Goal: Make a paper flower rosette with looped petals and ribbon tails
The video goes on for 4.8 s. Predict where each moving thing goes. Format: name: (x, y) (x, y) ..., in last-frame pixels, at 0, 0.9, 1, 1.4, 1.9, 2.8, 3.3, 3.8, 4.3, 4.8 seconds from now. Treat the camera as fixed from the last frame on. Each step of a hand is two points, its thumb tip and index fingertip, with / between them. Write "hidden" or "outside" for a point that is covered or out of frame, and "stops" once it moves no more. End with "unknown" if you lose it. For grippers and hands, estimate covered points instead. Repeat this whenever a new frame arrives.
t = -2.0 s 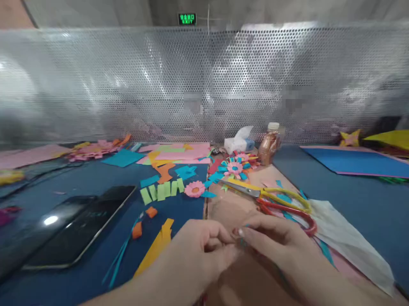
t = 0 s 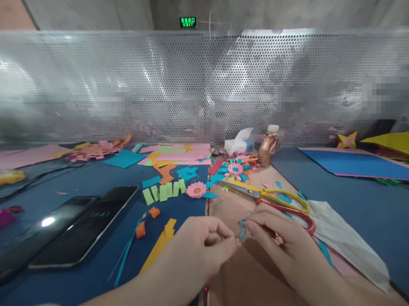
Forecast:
left hand: (236, 239)/(229, 253) (236, 236)/(230, 250) (237, 237)/(230, 250) (237, 237)/(232, 249) (236, 234)/(232, 247) (238, 236)/(232, 249) (242, 244)/(235, 256) (246, 247)/(241, 259) (242, 238)/(236, 249) (245, 236)/(233, 250)
right hand: (245, 222)/(246, 236) (246, 216)/(246, 229) (246, 216)/(247, 229) (246, 216)/(246, 229) (249, 212)/(250, 228) (253, 215)/(253, 230) (248, 219)/(248, 230) (251, 223)/(258, 238) (253, 217)/(253, 234) (235, 234)/(239, 246)

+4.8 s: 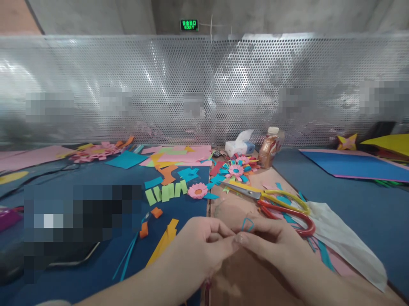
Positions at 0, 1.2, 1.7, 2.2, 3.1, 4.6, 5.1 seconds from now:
blue paper strip loop: (247, 225) (246, 223) (250, 191) (168, 210) (162, 212) stops
blue paper strip loop: (127, 258) (127, 258) (127, 258) (127, 258) (126, 254) (142, 222) (146, 214)
left hand: (246, 236)/(234, 250) (238, 233)/(234, 246) (242, 229)/(249, 248) (141, 299)/outside (129, 243)/(129, 249) (141, 211)/(138, 219) (139, 205)/(140, 214)
right hand: (236, 234)/(240, 246) (245, 211)/(249, 223) (252, 179)/(257, 193) (164, 198)/(173, 203) (161, 187)/(163, 203) (139, 229)/(145, 232) (146, 218)/(149, 227)

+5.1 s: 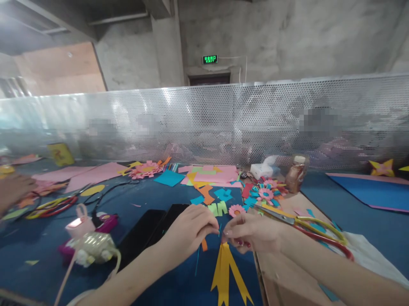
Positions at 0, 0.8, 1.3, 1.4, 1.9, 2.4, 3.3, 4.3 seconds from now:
blue paper strip loop: (222, 232) (235, 234) (251, 237) (249, 232) (242, 221) (240, 205) (238, 205) (153, 172)
left hand: (216, 225)/(216, 232) (228, 217)/(231, 221) (239, 242)/(243, 238) (238, 238)/(240, 234) (237, 228)/(237, 220) (237, 203)/(232, 200) (237, 205)/(232, 199) (156, 174)/(142, 173)
right hand: (225, 235)/(225, 241) (245, 244)/(249, 246) (256, 243)/(255, 243) (255, 238)/(255, 238) (244, 218)/(247, 222) (242, 199)/(244, 206) (241, 203)/(241, 209) (208, 202)/(206, 207)

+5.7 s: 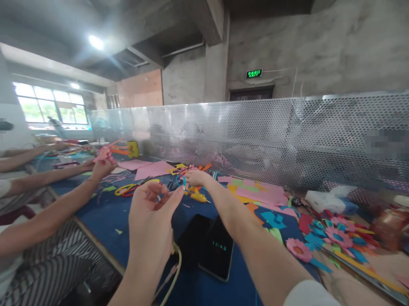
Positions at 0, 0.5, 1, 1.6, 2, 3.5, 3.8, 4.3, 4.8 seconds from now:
blue paper strip loop: (184, 182) (198, 148) (227, 147) (241, 149) (245, 149) (250, 151) (251, 152) stops
yellow hot glue gun: (197, 195) (231, 166) (270, 162) (283, 163) (288, 166) (291, 169) stops
left hand: (182, 186)/(162, 186) (198, 153)/(182, 152) (231, 148)/(217, 144) (243, 152)/(233, 143) (247, 153)/(239, 141) (251, 154)/(245, 141) (250, 154)/(243, 141) (252, 154)/(244, 142) (255, 155)/(246, 142)
right hand: (188, 185)/(184, 181) (235, 166)/(234, 162) (262, 174)/(263, 168) (269, 173)/(267, 175) (274, 173)/(273, 172) (276, 177)/(273, 174) (278, 179)/(276, 178) (280, 178)/(276, 175) (280, 178)/(276, 174)

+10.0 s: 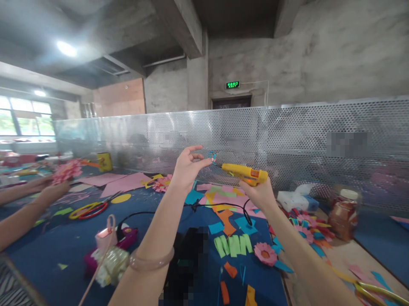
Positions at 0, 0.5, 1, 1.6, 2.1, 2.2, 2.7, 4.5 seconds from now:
blue paper strip loop: (213, 157) (212, 159) (211, 158) (210, 157) (210, 157) (209, 157) (210, 157) (242, 173)
yellow hot glue gun: (245, 173) (246, 171) (243, 173) (246, 171) (246, 172) (245, 173) (243, 171) (148, 200)
left hand: (213, 159)/(204, 147) (214, 161)/(203, 149) (212, 160)/(201, 149) (211, 159)/(201, 148) (212, 159)/(202, 149) (211, 159)/(201, 148) (212, 158)/(201, 147) (241, 179)/(231, 160)
right hand: (241, 181)/(238, 177) (242, 180)/(239, 176) (237, 179)/(236, 174) (240, 176)/(239, 173) (239, 178)/(238, 174) (239, 179)/(237, 175) (239, 177)/(237, 175) (229, 195)/(226, 199)

